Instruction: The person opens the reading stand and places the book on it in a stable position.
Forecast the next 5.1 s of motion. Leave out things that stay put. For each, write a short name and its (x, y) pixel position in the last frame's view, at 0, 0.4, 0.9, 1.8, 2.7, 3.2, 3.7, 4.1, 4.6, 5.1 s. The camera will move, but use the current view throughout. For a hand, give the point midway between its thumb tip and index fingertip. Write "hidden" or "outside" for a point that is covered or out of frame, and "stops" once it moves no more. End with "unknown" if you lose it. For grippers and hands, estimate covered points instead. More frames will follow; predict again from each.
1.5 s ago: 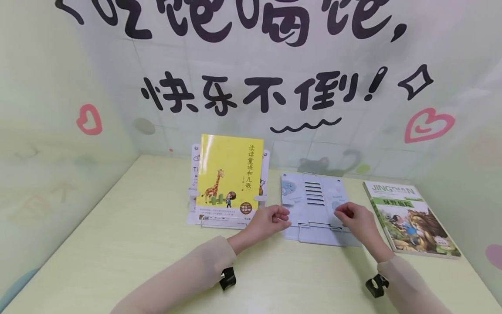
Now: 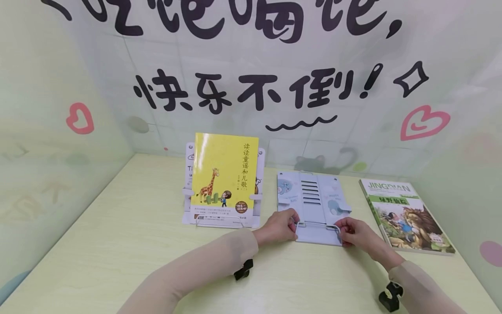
light blue folding reading stand: (313, 207) (313, 207) (314, 208) (313, 208) (314, 207) (314, 207) (315, 201) (319, 199) (321, 199) (323, 200)
left hand: (290, 231) (291, 232) (291, 232) (292, 217) (270, 190) (273, 194) (274, 187) (276, 185) stops
right hand: (330, 232) (330, 232) (332, 232) (342, 219) (340, 199) (338, 201) (340, 196) (346, 195) (350, 195) (354, 199)

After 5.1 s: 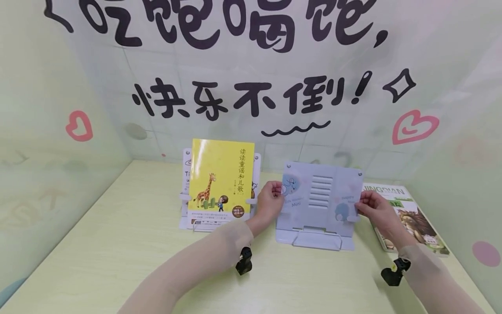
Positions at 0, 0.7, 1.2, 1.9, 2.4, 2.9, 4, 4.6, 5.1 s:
light blue folding reading stand: (318, 202) (321, 204) (322, 205) (320, 208) (319, 209) (315, 212) (305, 220) stops
left hand: (275, 190) (280, 182) (313, 166) (321, 174) (322, 174) (316, 178) (300, 186) stops
right hand: (349, 201) (353, 206) (355, 208) (354, 217) (363, 206) (349, 203) (336, 204) (336, 205) (338, 208)

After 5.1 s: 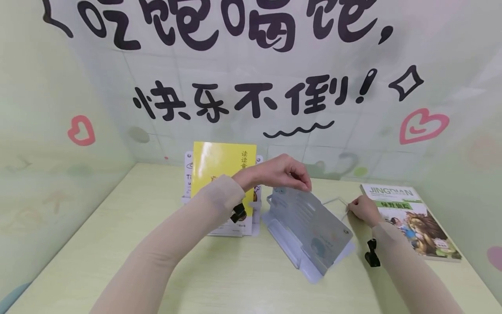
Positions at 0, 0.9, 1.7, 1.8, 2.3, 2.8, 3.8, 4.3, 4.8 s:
left hand: (300, 189) (295, 177) (298, 175) (298, 175) (304, 176) (313, 179) (323, 181) (326, 182) (328, 182)
right hand: (344, 210) (352, 220) (324, 232) (323, 233) (320, 237) stops

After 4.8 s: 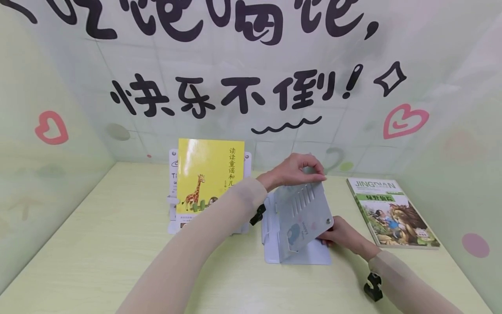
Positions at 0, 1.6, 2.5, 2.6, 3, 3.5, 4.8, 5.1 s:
light blue folding reading stand: (301, 214) (302, 213) (299, 210) (299, 210) (300, 210) (307, 200) (304, 191) (305, 192)
left hand: (316, 179) (317, 180) (298, 157) (295, 161) (293, 167) (279, 165) (264, 178) (265, 178)

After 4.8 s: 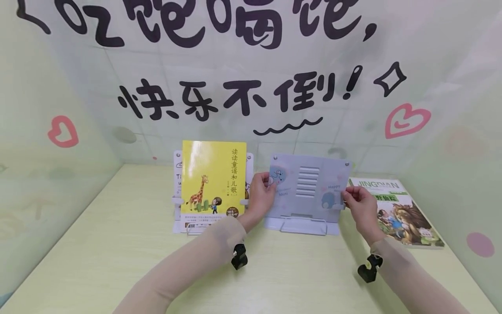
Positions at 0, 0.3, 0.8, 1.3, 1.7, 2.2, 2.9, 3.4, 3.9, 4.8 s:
green and white storybook with lion cover: (395, 212) (395, 212) (395, 212) (395, 212) (393, 211) (391, 212) (389, 214) (397, 212) (400, 200) (331, 155)
left hand: (266, 178) (266, 178) (273, 171) (331, 219) (351, 231) (361, 231) (365, 235) (361, 242) (351, 225) (286, 167)
right hand: (337, 191) (337, 191) (397, 202) (424, 223) (421, 227) unknown

